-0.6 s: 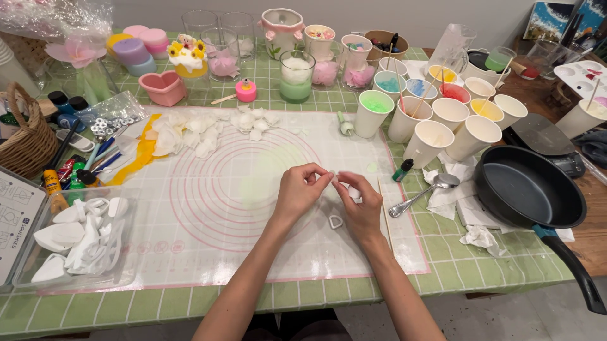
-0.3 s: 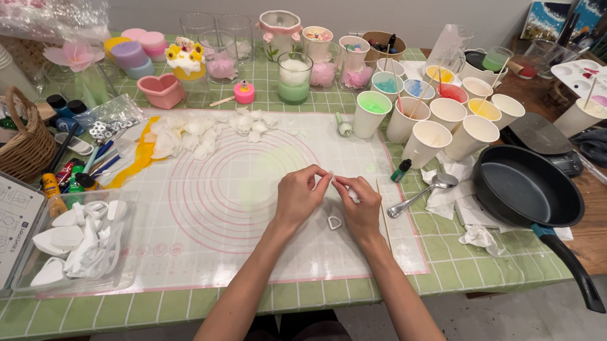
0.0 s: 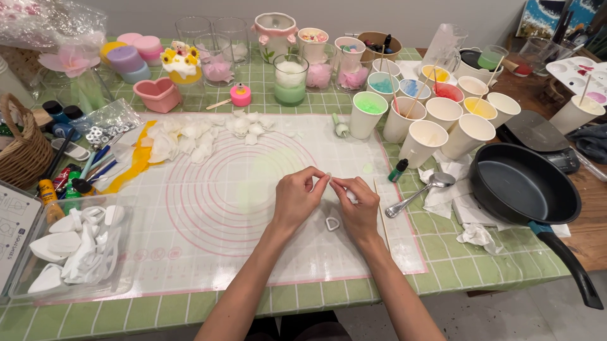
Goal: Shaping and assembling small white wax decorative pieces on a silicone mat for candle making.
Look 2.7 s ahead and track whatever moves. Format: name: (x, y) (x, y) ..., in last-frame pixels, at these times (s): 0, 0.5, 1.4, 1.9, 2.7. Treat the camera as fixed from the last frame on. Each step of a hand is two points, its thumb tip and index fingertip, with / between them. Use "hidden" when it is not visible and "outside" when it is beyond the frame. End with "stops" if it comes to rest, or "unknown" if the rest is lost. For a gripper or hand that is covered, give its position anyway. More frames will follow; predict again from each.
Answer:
small translucent wax petal: (328, 176) (327, 173) (308, 151) (298, 139) (298, 139)
white petal outline cutter: (332, 224) (332, 224) (332, 224) (325, 235) (300, 186)
white teardrop mold half: (315, 180) (311, 176) (323, 207) (329, 224) (327, 242)
white petal mold half: (351, 195) (352, 192) (355, 183) (356, 179) (353, 183)
left hand: (328, 177)/(322, 178) (322, 175)/(319, 175) (295, 133)/(289, 127) (332, 251)/(331, 228) (300, 191)/(302, 184)
right hand: (333, 184)/(334, 178) (333, 184)/(337, 174) (357, 180)/(355, 166) (359, 180)/(356, 167) (357, 183)/(350, 171)

